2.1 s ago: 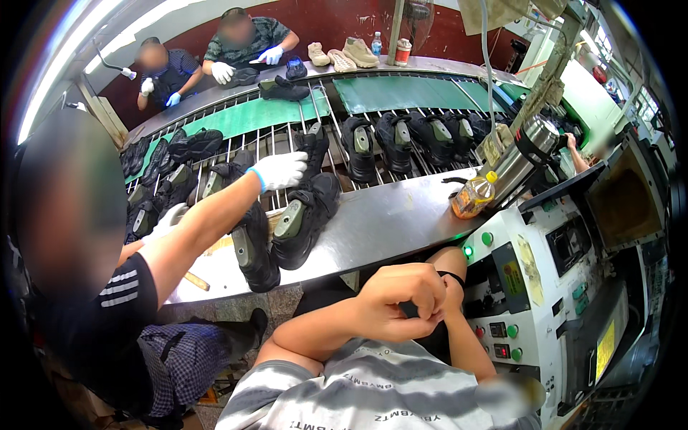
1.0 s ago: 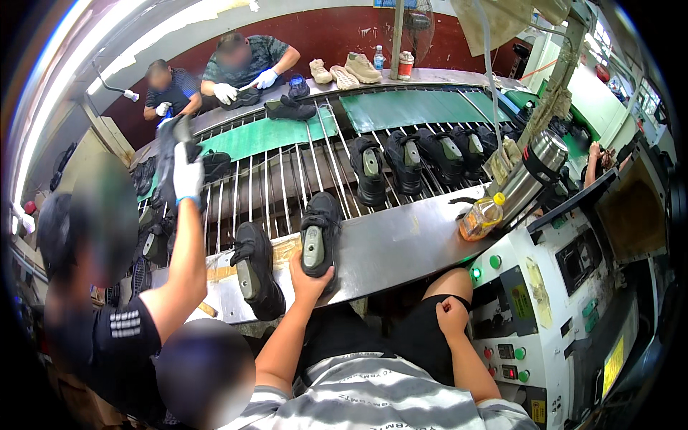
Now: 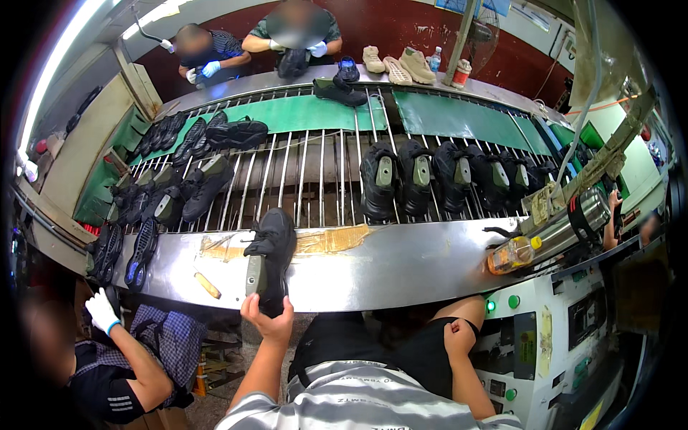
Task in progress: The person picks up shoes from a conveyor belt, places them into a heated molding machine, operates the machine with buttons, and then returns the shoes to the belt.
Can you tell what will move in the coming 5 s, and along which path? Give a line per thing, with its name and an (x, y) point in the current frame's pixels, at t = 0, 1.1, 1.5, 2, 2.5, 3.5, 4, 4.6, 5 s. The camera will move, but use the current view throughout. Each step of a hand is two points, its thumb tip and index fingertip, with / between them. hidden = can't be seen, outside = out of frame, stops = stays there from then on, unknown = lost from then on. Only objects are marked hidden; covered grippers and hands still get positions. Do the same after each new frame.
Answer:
black shoe on green last: (271, 261) (345, 168) (337, 168) (353, 177) stops
black shoe on green last: (237, 133) (237, 133) (237, 133) (237, 133) (239, 132) (485, 354) (537, 365) (581, 326) (584, 319)
left hand: (283, 302)/(253, 296) (347, 194)/(331, 176) (349, 194)/(330, 184) (268, 136)/(254, 146) (244, 122)/(239, 140) (456, 308)/(462, 308) (476, 284)/(476, 291) (414, 279)/(409, 283) (459, 292)/(459, 284)
right hand: (449, 326)/(452, 331) (391, 274)/(397, 278) (388, 274)/(394, 277) (390, 279)/(397, 283) (387, 286)/(393, 289) (517, 362)/(500, 342) (553, 380)/(542, 355) (595, 311)/(606, 327) (589, 329)/(596, 333)

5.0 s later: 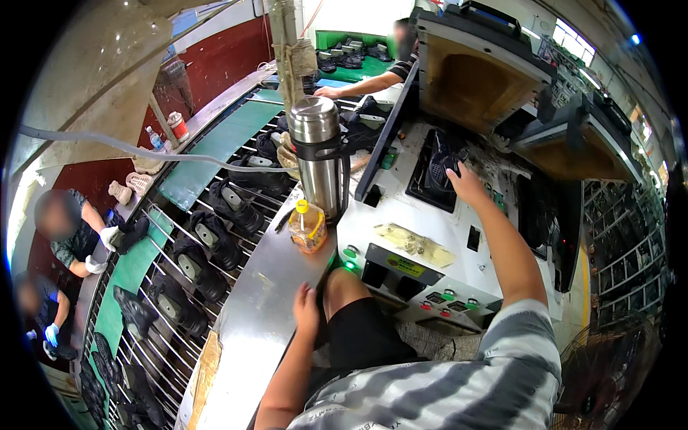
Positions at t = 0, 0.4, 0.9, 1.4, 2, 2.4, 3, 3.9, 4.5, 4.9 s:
black shoe on green last: (541, 215) (545, 217) (561, 209) (451, 282) (176, 393) (149, 357) (140, 356) (145, 339) (177, 324) (177, 324)
black shoe on green last: (134, 312) (134, 312) (134, 312) (134, 312) (134, 312) (138, 301) (134, 307) (154, 281) (556, 253) (546, 208)
left hand: (309, 290)/(306, 283) (339, 274)/(347, 267) (312, 324)/(318, 312) (338, 364)/(323, 327) (186, 398)/(174, 397) (170, 360)/(156, 362) (169, 360)/(156, 365) (171, 345)/(157, 347) (237, 332)/(232, 329) (281, 311)/(279, 310)
right hand: (450, 171)/(464, 161) (537, 211)/(553, 199) (540, 227)/(561, 228) (437, 298)/(430, 282) (189, 360)/(183, 350) (153, 304)/(157, 290) (135, 291)/(141, 294) (171, 280)/(166, 248) (554, 269)/(576, 244) (547, 200)/(561, 190)

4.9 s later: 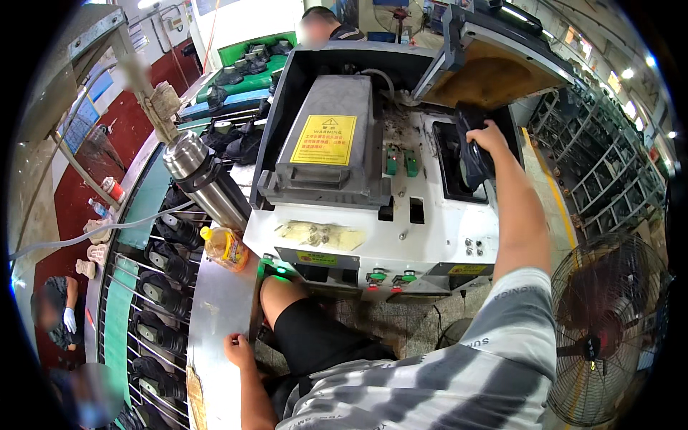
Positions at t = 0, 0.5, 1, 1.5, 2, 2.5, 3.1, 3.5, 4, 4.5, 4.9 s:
black shoe on green last: hidden hidden hidden hidden hidden (337, 141) (337, 141) (337, 141) (337, 141) (340, 146) (339, 116)
black shoe on green last: (473, 148) (466, 155) (467, 161) (467, 161) hidden hidden hidden hidden hidden hidden hidden
left hand: (239, 338)/(238, 337) (290, 311)/(291, 307) (411, 284)/(413, 283) (262, 291)/(262, 290) (223, 320)/(223, 322) stops
right hand: (472, 140)/(487, 123) (461, 159)/(478, 145) (516, 271)/(513, 281) (428, 263)/(432, 266) (403, 236)/(405, 232) (408, 231)/(411, 229) (409, 229)/(414, 230) (409, 229)/(414, 230) (377, 221)/(379, 212) (326, 135)/(359, 112) (323, 140)/(362, 118)

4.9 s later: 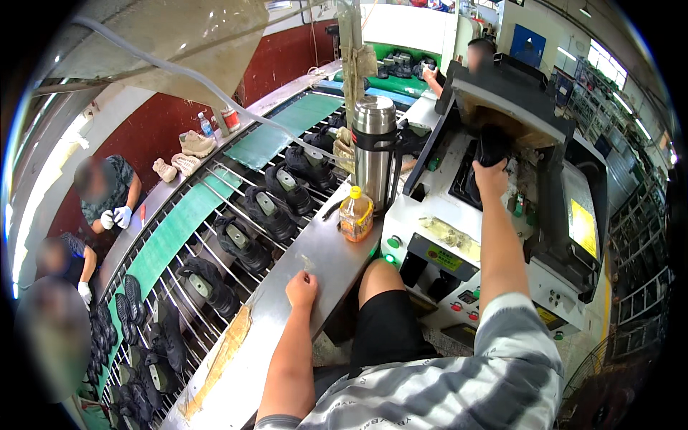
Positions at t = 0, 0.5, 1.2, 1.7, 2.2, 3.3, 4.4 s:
black shoe on green last: (491, 150) (507, 236) (222, 367) (255, 361) (262, 369) (202, 281) (209, 279)
black shoe on green last: hidden hidden hidden (195, 333) (202, 325) (498, 252) (479, 173)
left hand: (310, 276)/(308, 278) (310, 301)/(311, 300) (265, 406)/(246, 391) (298, 382)/(260, 384) (303, 378)/(263, 382) (224, 295)/(200, 297) (289, 302)/(290, 299)
right hand: (475, 164)/(508, 161) (474, 228)/(480, 222) (284, 392)/(264, 372) (279, 356)/(271, 346) (194, 329)/(220, 317) (514, 258)/(518, 231) (473, 160)/(491, 163)

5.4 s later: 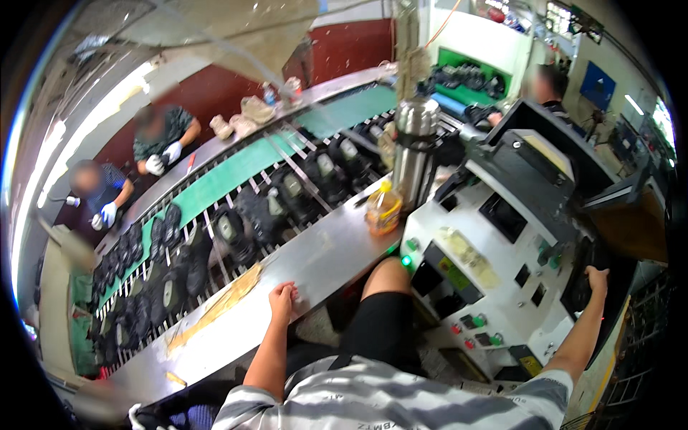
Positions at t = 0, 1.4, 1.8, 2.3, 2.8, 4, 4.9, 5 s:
black shoe on green last: (586, 274) (228, 323) (238, 320) (249, 301) stops
left hand: (293, 285)/(297, 281) (217, 336)/(203, 316) (222, 331)/(208, 310) (211, 248)/(211, 248) (229, 258)/(225, 251) (239, 256)/(235, 248) stops
right hand: (593, 274)/(612, 270) (278, 347)/(273, 338) (360, 269)/(363, 265) (385, 263)/(391, 263) (387, 263)/(393, 265) stops

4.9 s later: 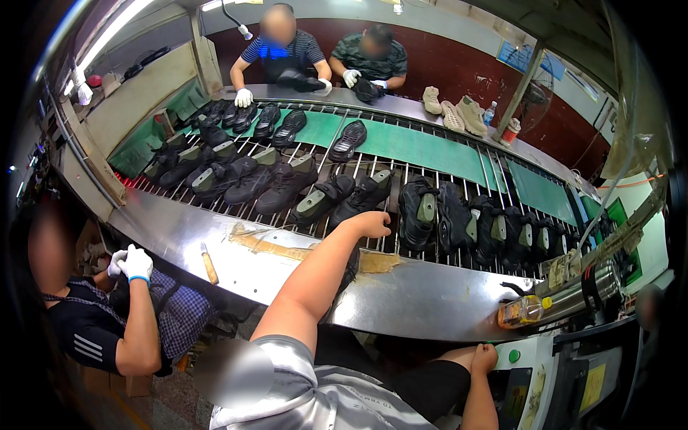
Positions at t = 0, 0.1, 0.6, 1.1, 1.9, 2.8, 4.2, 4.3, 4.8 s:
left hand: (387, 234)/(387, 222) (386, 234)/(386, 222) (386, 234)/(385, 223) (403, 270)/(407, 268) (203, 134)/(195, 135) (227, 112)/(218, 116) (419, 311)/(411, 311) (401, 300)/(390, 301) (397, 305)/(387, 310)
right hand: (482, 345)/(482, 349) (482, 345)/(482, 350) (475, 344)/(476, 347) (381, 276)/(380, 276) (380, 290)/(382, 290) (368, 275)/(370, 273) unknown

